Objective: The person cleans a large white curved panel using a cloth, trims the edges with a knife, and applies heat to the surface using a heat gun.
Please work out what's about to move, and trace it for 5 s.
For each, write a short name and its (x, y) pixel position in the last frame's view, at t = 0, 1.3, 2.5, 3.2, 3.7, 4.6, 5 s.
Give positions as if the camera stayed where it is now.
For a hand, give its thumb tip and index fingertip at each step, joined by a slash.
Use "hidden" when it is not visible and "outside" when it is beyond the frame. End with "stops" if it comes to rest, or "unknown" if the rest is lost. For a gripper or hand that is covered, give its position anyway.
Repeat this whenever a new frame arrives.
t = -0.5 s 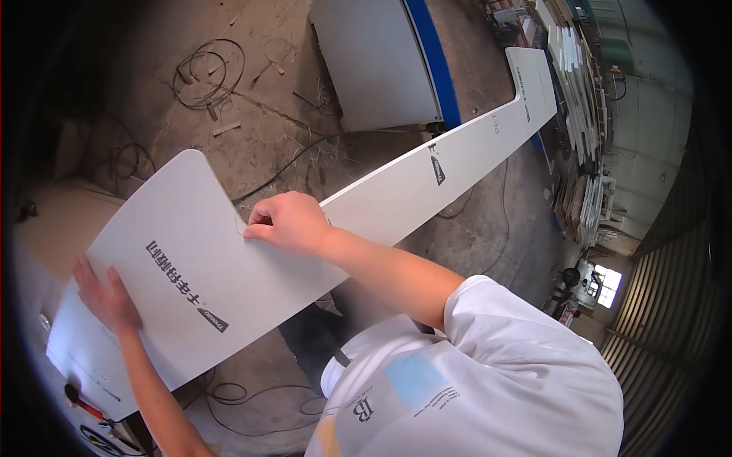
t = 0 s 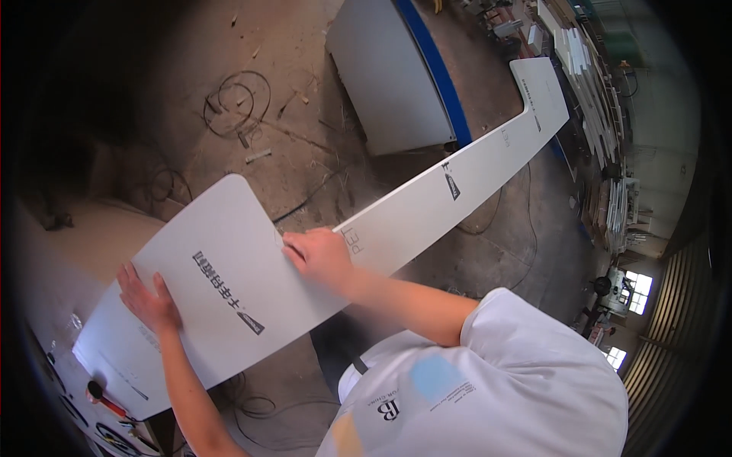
blue and gray work glove (cloth): hidden (519, 54) (363, 158) (326, 241) (333, 240) (309, 250) (282, 228)
left hand: (154, 274)/(127, 261) (182, 337)/(170, 345) (215, 307)/(190, 315) unknown
right hand: (291, 249)/(292, 246) (522, 55)/(519, 53) (367, 156)/(367, 145) (331, 232)/(312, 236) (336, 225)/(320, 232) (314, 232)/(298, 234) (295, 224)/(278, 219)

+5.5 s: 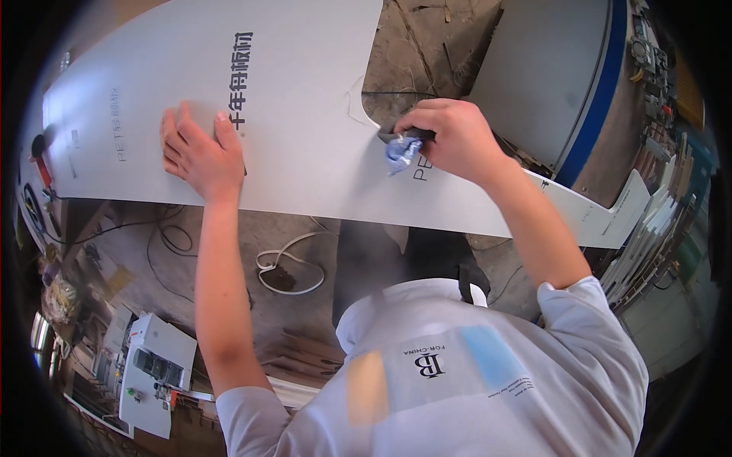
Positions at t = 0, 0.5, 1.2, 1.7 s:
blue and gray work glove (cloth): (404, 147) (392, 128) (354, 70) (382, 141)
right hand: (415, 138)/(399, 129) (396, 131)/(396, 120) (354, 90)/(370, 89) (396, 132)/(388, 123)

